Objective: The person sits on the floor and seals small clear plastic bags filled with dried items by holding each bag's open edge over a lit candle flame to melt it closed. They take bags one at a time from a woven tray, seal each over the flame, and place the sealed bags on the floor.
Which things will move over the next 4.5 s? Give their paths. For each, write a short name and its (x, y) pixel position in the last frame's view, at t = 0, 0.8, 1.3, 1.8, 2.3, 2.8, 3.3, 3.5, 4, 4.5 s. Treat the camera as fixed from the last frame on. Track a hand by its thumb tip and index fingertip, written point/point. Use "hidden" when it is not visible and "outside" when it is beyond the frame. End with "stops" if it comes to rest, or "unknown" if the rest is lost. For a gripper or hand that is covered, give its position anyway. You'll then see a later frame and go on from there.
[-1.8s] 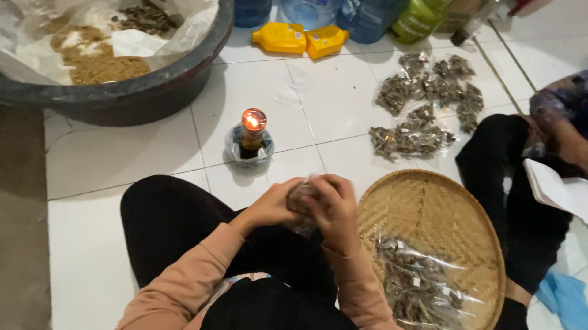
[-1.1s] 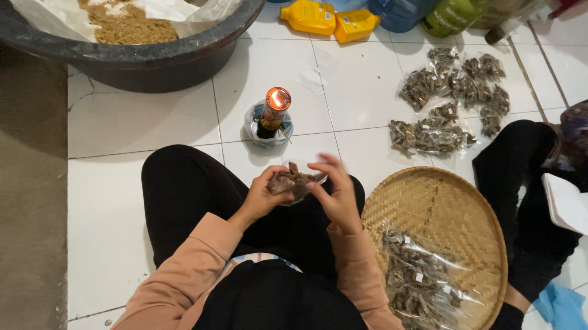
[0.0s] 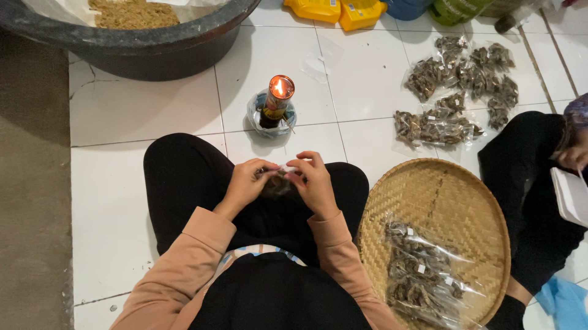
clear plastic bag of dried pieces: (277, 183) (279, 191) (279, 189) (282, 187) (282, 181) (289, 185) (288, 189) (290, 190) (284, 192) (288, 200)
left hand: (276, 173)/(277, 166) (278, 170)/(279, 162) (280, 163)/(279, 161) (280, 160)/(280, 158) (274, 158)/(271, 157) (277, 165)/(275, 163) (278, 166)/(277, 165) (277, 167)/(274, 161) (275, 177)/(276, 172) (288, 190)/(293, 188)
right hand: (286, 178)/(288, 167) (284, 175)/(282, 172) (297, 170)/(294, 166) (304, 170)/(306, 163) (337, 191)/(359, 186) (317, 170)/(315, 173) (312, 173)/(309, 171) (316, 174)/(316, 167) (307, 185)/(309, 177) (303, 190)/(302, 187)

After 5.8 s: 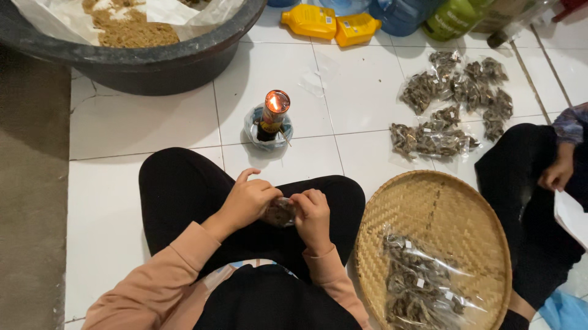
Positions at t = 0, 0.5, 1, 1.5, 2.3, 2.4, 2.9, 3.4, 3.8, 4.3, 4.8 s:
clear plastic bag of dried pieces: (279, 212) (280, 211) (285, 190) (275, 187) (272, 174) (272, 174) (275, 173) (278, 171) (281, 170) (284, 169) (289, 167)
left hand: (273, 199)/(278, 193) (276, 199)/(279, 195) (277, 180)/(275, 177) (269, 155)/(267, 154) (264, 139)/(260, 141) (264, 139)/(260, 141) (268, 137)/(264, 139) (271, 137)/(267, 138) stops
right hand: (294, 200)/(293, 200) (287, 197)/(284, 194) (303, 166)/(297, 167) (288, 156)/(283, 154) (283, 140)/(283, 140) (283, 139)/(283, 140) (286, 138)/(286, 139) (290, 137)/(290, 137) (294, 135)/(294, 137) (298, 134)/(297, 136) (303, 133)/(302, 136)

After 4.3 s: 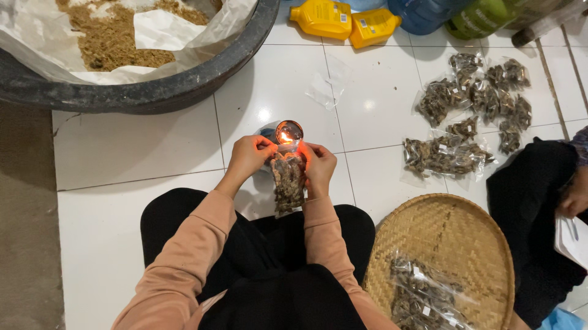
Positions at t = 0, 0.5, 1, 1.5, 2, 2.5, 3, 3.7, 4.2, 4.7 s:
clear plastic bag of dried pieces: (288, 181) (293, 178) (298, 177) (299, 176) (303, 175) (306, 174) (313, 174) (315, 172) (310, 170) (304, 169)
left hand: (275, 147)/(272, 149) (275, 147)/(272, 146) (276, 147)/(268, 142) (275, 147)/(268, 140) (276, 146)/(266, 138) (279, 145)/(263, 137) (288, 147)/(267, 140) (284, 146)/(265, 140) (279, 146)/(261, 142) (273, 146)/(255, 143)
right hand: (304, 144)/(303, 145) (309, 142)/(308, 144) (315, 142)/(315, 143) (318, 143)/(317, 144) (323, 143)/(322, 145) (327, 143)/(326, 144) (334, 145)/(334, 146) (334, 139)/(334, 140) (329, 135)/(328, 139) (322, 133)/(321, 137)

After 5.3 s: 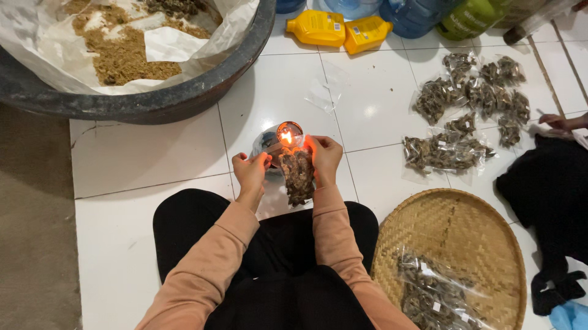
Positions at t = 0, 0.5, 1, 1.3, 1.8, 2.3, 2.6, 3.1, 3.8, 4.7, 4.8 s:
clear plastic bag of dried pieces: (297, 173) (289, 177) (291, 177) (300, 172) (310, 171) (313, 170) (303, 170) (287, 177) (311, 169) (314, 206) (314, 205)
left hand: (264, 154)/(247, 154) (256, 161)/(239, 160) (257, 158)/(241, 157) (267, 151)/(250, 150) (281, 150)/(262, 146) (283, 150)/(263, 147) (270, 151)/(252, 150) (255, 160)/(239, 162) (280, 147)/(262, 145) (300, 181)/(289, 160) (308, 185)/(303, 171)
right hand: (309, 136)/(309, 139) (299, 140)/(300, 141) (301, 139)/(301, 142) (311, 135)/(312, 139) (326, 136)/(325, 139) (327, 135)/(326, 138) (315, 133)/(316, 137) (298, 140)/(298, 141) (325, 135)/(324, 138) (335, 177)/(335, 176) (333, 181)/(333, 179)

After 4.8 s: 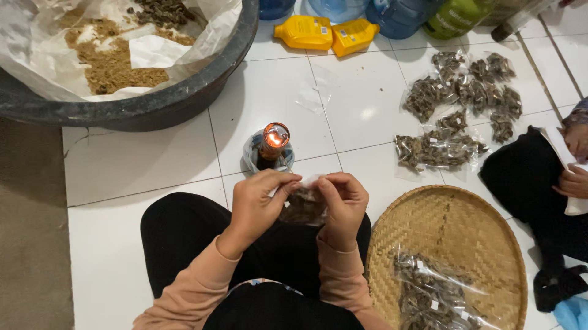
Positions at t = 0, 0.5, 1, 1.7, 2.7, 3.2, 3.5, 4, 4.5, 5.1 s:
clear plastic bag of dried pieces: (302, 204) (304, 206) (324, 187) (395, 152) stops
clear plastic bag of dried pieces: (424, 271) (424, 271) (424, 271) (414, 273) (405, 256) (392, 219) (318, 216) (285, 212) (297, 214) (291, 223)
left hand: (297, 185)/(291, 171) (300, 183)/(299, 179) (306, 178)/(302, 175) (271, 196)/(269, 186) (283, 198)/(279, 192) (324, 240)/(329, 187) (321, 246)/(324, 199) (293, 231)/(286, 201) (299, 222)/(292, 209) (292, 214)/(290, 209)
right hand: (323, 180)/(323, 178) (322, 180)/(311, 181) (350, 162)/(342, 165) (418, 241)/(441, 252) (424, 250)/(425, 257) (398, 231)/(399, 233) (328, 230)/(331, 230) (295, 222)/(300, 213) (310, 223)/(311, 213) (305, 214)/(307, 200)

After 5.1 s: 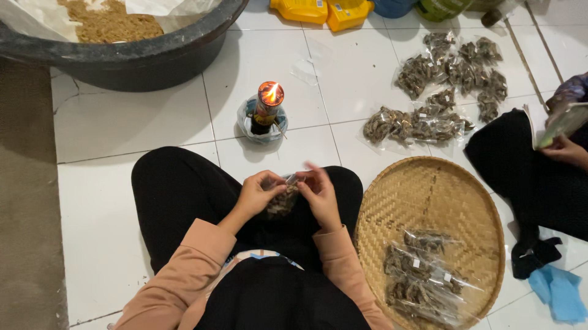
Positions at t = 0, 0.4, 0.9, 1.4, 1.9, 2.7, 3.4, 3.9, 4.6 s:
left hand: (285, 187)/(283, 183) (272, 174)/(270, 171) (278, 184)/(282, 180) (277, 196)/(276, 183) (275, 187)/(276, 179) (263, 171)/(266, 170) (262, 169)/(263, 161) (269, 172)/(263, 165) (263, 179)/(265, 173)
right hand: (298, 185)/(300, 172) (305, 177)/(301, 172) (291, 186)/(288, 183) (277, 186)/(282, 184) (289, 193)/(289, 179) (298, 175)/(292, 175) (306, 181)/(303, 177) (298, 186)/(296, 178) (295, 194)/(296, 183)

